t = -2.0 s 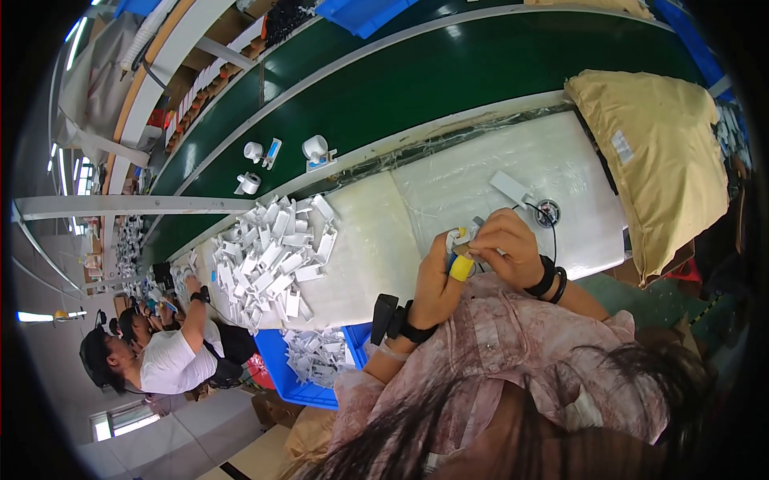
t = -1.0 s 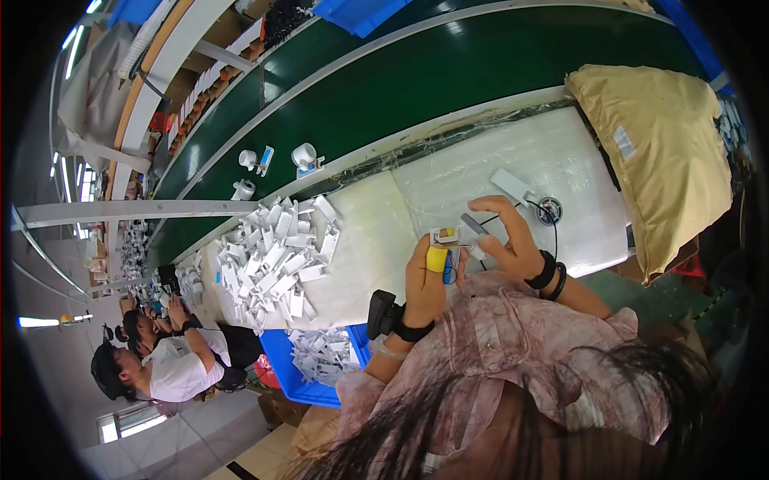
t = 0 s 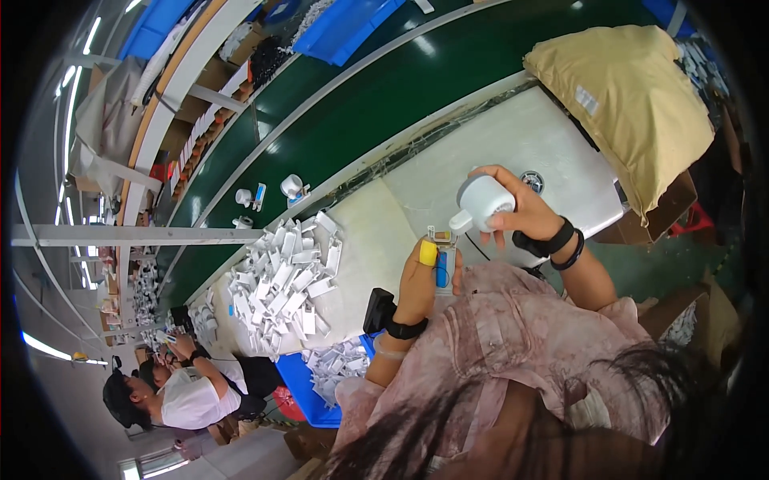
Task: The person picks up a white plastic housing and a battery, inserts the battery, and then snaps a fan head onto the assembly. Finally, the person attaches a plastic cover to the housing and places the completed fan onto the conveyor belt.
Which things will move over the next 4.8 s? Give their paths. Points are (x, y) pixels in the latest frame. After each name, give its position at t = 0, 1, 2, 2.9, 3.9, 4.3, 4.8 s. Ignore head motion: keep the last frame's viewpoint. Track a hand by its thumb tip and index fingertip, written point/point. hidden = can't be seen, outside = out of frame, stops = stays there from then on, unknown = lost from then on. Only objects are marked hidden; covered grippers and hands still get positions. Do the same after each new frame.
round white fan head: (485, 202) (377, 244) (358, 245) (321, 300) (322, 289) stops
white housing with blue battery: (443, 260) (408, 293) (389, 273) (354, 300) (361, 290) stops
white plastic cover: hidden hidden hidden hidden (363, 271) (358, 292) (364, 271)
left hand: (424, 240)/(451, 237) (369, 256)/(398, 240) (361, 242)/(358, 236) (319, 296)/(322, 291) (322, 283)/(324, 280) stops
right hand: (493, 220)/(472, 173) (363, 245)/(370, 231) (383, 273)/(373, 246) (348, 259)/(339, 256) (380, 278)/(359, 262) (379, 293)/(351, 286) (379, 283)/(361, 266)

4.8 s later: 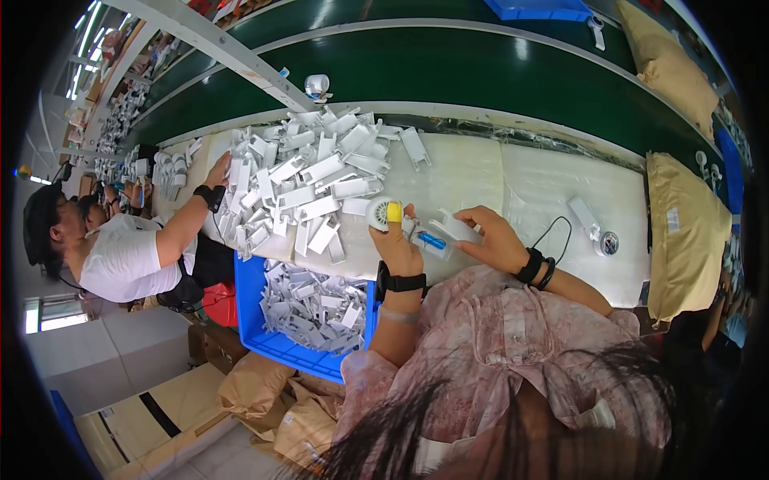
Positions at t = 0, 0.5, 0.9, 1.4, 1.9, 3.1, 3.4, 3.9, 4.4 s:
round white fan head: (382, 214) (386, 212) (388, 212) (399, 208) (400, 211) (400, 209) (409, 208) (413, 209) (407, 204)
white housing with blue battery: (430, 241) (437, 241) (436, 238) (440, 233) (440, 236) (441, 231) (445, 237) (445, 230) (456, 232)
white plastic cover: (455, 228) (453, 227) (456, 229) (450, 229) (447, 232) (459, 231) (462, 228) (453, 256) (487, 219)
left hand: (391, 206)/(387, 203) (396, 205)/(390, 201) (400, 205)/(393, 203) (408, 203)/(402, 199) (410, 206)/(405, 200) (414, 209)/(399, 192) (423, 210)/(404, 194) (428, 210)/(413, 197) (424, 203)/(408, 189)
right hand: (463, 250)/(457, 222) (463, 248)/(454, 232) (464, 252)/(459, 230) (450, 249)/(448, 224) (450, 254)/(445, 230) (461, 251)/(464, 213) (460, 254)/(457, 208) (459, 272)/(449, 224) (481, 244)/(486, 199)

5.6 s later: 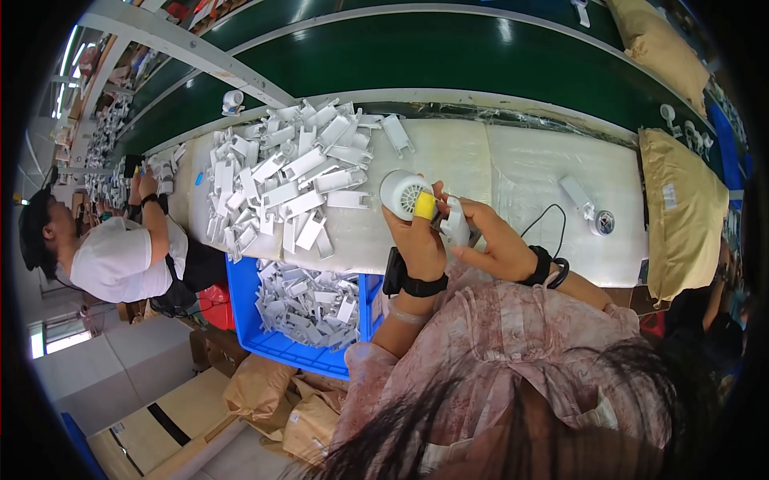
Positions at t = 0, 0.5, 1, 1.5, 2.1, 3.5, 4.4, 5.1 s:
round white fan head: (405, 194) (406, 196) (402, 190) (390, 181) (401, 184) (410, 187) (391, 200) (398, 206)
white housing with blue battery: (441, 216) (448, 223) (453, 220) (441, 203) (444, 211) (453, 213) (453, 233) (463, 245)
white plastic cover: (455, 224) (465, 211) (477, 196) (469, 206) (459, 210) (461, 210) (458, 224) (467, 234)
left hand: (422, 196)/(407, 179) (421, 199)/(416, 180) (416, 193)/(403, 177) (408, 177)/(392, 172) (419, 185)/(400, 172) (432, 190)/(402, 170) (425, 210)/(395, 170) (400, 212)/(406, 170)
right hand: (458, 248)/(451, 204) (462, 242)/(455, 200) (471, 229)/(466, 183) (461, 235)/(463, 190) (460, 226)/(449, 207) (461, 234)/(463, 189) (457, 252)/(452, 232) (458, 270)/(463, 244)

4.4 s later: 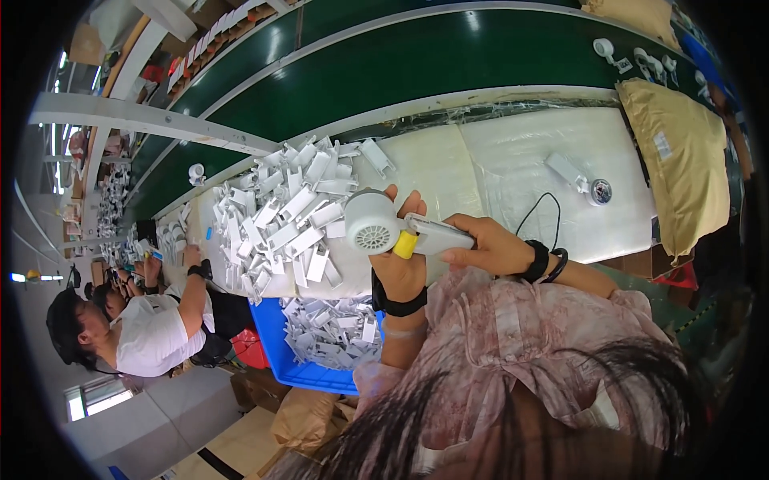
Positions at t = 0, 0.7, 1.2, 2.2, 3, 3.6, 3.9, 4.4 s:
round white fan head: (371, 223) (376, 228) (386, 223) (397, 153) (409, 146) (401, 151) (394, 156) (400, 151)
white housing with blue battery: (436, 241) (447, 251) (454, 242) (450, 191) (462, 189) stops
white plastic cover: (440, 232) (449, 240) (455, 231) (455, 191) (467, 186) stops
left hand: (401, 226)/(370, 194) (376, 234)/(378, 192) (445, 239)/(413, 187) (428, 169)/(430, 156) (444, 165)/(441, 155) (440, 168)/(433, 159) (432, 170)/(424, 161) (439, 169)/(434, 156)
right hand: (444, 259)/(439, 239) (446, 276)/(449, 250) (452, 266)/(457, 243) (480, 193)/(461, 212) (481, 188)/(464, 202) (473, 215)/(475, 182) (471, 216)/(476, 184) (483, 191)/(468, 206)

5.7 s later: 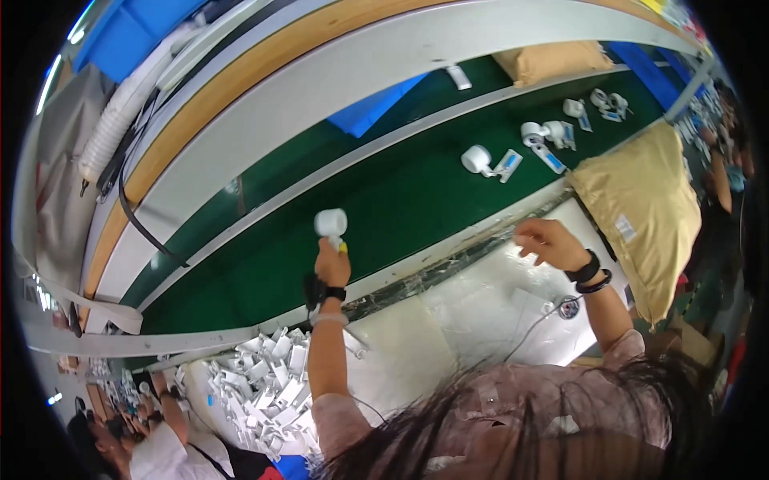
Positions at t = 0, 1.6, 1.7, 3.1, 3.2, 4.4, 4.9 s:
round white fan head: (330, 222) (378, 222) (416, 240) (511, 355) (510, 356) (410, 367) (409, 372)
white housing with blue battery: (336, 245) (378, 255) (411, 278) (482, 391) (481, 393) (452, 396) (449, 396)
white plastic cover: hidden (382, 250) (416, 273) (489, 390) (488, 392) (457, 390) (456, 391)
left hand: (340, 250)/(329, 241) (381, 256)/(369, 249) (416, 279)/(402, 265) (490, 386)/(473, 376) (491, 386)/(474, 373) (423, 384)/(441, 360) (419, 390)/(438, 367)
right hand: (519, 243)/(516, 239) (432, 265)/(423, 252) (421, 274)/(405, 258) (501, 398)/(472, 379) (502, 399)/(472, 381) (461, 401)/(454, 381) (458, 405)/(451, 380)

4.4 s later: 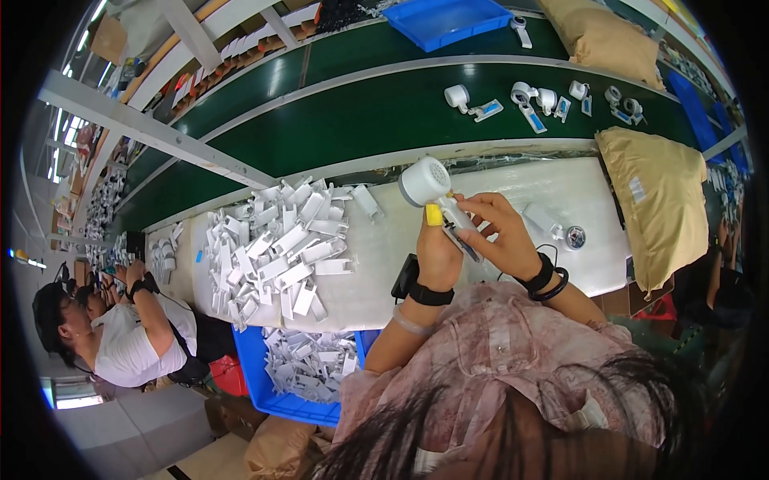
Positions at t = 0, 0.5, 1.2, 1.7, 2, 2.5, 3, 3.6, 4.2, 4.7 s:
round white fan head: (424, 181) (423, 185) (426, 190) (430, 199) (434, 200) (435, 200) (444, 202) (449, 206) (429, 215) (430, 220)
white housing with blue battery: (457, 232) (454, 230) (456, 238) (450, 238) (452, 240) (459, 242) (467, 244) (465, 252) (457, 248) (468, 258)
white plastic cover: (463, 224) (461, 224) (464, 230) (457, 234) (459, 236) (466, 237) (473, 239) (470, 249) (462, 244) (473, 255)
left hand: (432, 206)/(452, 193) (427, 211)/(448, 195) (432, 220)/(452, 202) (431, 226)/(460, 207) (429, 228)/(467, 210) (435, 225)/(468, 207) (445, 229)/(462, 205) (446, 235)/(464, 217) (440, 235)/(441, 215) (452, 242)/(441, 221)
right hand: (465, 236)/(462, 204) (461, 245)/(459, 204) (462, 250)/(465, 211) (462, 252)/(463, 216) (463, 255)/(465, 219) (466, 257)/(472, 220) (469, 251)/(462, 224) (463, 265)/(472, 222) (454, 266)/(466, 224) (462, 259)/(463, 254)

